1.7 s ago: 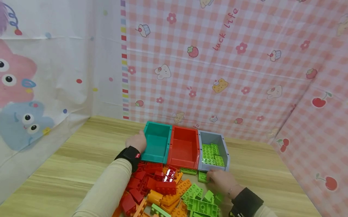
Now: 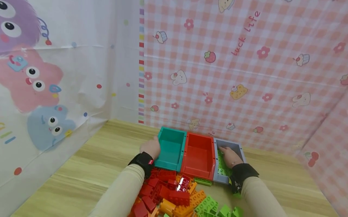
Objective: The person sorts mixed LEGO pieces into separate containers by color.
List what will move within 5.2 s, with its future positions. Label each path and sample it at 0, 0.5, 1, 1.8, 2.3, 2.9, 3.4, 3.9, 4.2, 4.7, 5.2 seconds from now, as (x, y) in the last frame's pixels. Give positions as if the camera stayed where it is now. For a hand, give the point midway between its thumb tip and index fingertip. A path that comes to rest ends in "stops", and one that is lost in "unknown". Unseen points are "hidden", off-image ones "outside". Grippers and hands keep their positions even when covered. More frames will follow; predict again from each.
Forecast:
flat green 2x4 brick: (203, 181) (203, 181) (204, 183) (237, 150) (233, 152) (230, 154) (233, 158) stops
flat green 2x4 brick: (207, 206) (207, 206) (207, 206) (207, 206) (207, 206) (207, 206) (207, 206) (209, 202) (219, 187) (227, 171) (225, 171)
right hand: (218, 149) (212, 166) (207, 189) (229, 148) (228, 149) (228, 157) (208, 194) (211, 197) (221, 182) (230, 164) (227, 166)

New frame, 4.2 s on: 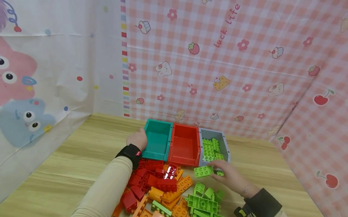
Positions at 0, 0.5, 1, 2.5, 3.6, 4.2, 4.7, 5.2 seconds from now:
flat green 2x4 brick: (203, 172) (210, 157) (209, 157) (209, 158) hidden hidden hidden hidden
flat green brick: (202, 214) (202, 214) (202, 214) (200, 215) (211, 145) (209, 144) hidden hidden
long green wheel-base brick: (203, 204) (203, 204) (203, 204) (203, 204) (203, 204) (203, 204) (203, 204) (200, 196)
right hand: (205, 167) (213, 151) (211, 153) outside (207, 150) (207, 170) outside outside

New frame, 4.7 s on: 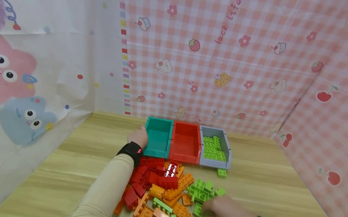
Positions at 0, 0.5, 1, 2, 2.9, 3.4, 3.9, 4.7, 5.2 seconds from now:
flat green brick: (199, 210) (197, 207) (198, 202) (207, 140) (209, 142) hidden hidden hidden hidden
flat green brick: hidden hidden hidden hidden hidden hidden (230, 199) (207, 134) (206, 137)
right hand: (199, 216) (197, 216) (198, 211) (208, 141) (214, 185) unknown

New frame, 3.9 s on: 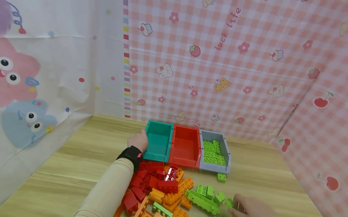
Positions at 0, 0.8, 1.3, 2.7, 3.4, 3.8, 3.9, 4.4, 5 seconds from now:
flat green brick: (230, 204) (207, 138) (206, 141) (208, 144) hidden hidden hidden hidden hidden
long thin green brick: (163, 210) (163, 210) (163, 210) (159, 210) (199, 158) (217, 142) (217, 142) (216, 144) (217, 147)
right hand: (226, 205) (207, 138) (206, 140) (167, 211) (200, 165) (215, 147) (214, 147) (216, 146) (206, 183)

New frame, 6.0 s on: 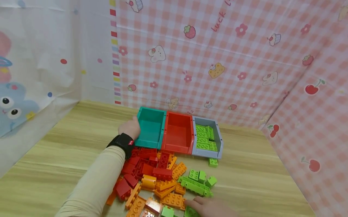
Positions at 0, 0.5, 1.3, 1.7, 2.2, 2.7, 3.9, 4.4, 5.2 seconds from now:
flat green 2x4 brick: (191, 212) (210, 159) (204, 143) stops
small green brick: (167, 212) (167, 212) (167, 212) (167, 212) (168, 211) (209, 146) (206, 148) (210, 140) (214, 140)
right hand: (184, 210) (206, 157) (201, 144) (192, 165) (165, 206) (205, 147) (200, 148) (201, 143) (206, 175)

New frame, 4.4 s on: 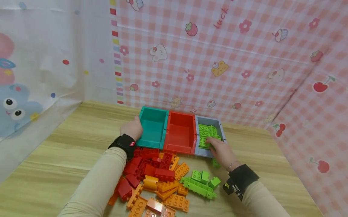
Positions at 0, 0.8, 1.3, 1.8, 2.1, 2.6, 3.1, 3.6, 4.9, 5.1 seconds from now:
small green brick: (214, 182) (215, 179) (214, 135) (213, 134) (213, 133) (213, 133) hidden hidden hidden hidden
green 2x2 brick: (215, 163) (215, 163) (215, 163) (215, 163) (215, 164) (218, 151) (211, 132) (212, 133) hidden hidden
green 2x2 brick: (196, 175) (196, 175) (196, 175) (196, 175) (196, 175) (196, 175) (196, 175) (196, 175) (209, 139) (210, 125)
right hand: (204, 143) (209, 176) (207, 135) (207, 136) (212, 158) (215, 151) (209, 132) (207, 134) (202, 136) (206, 124)

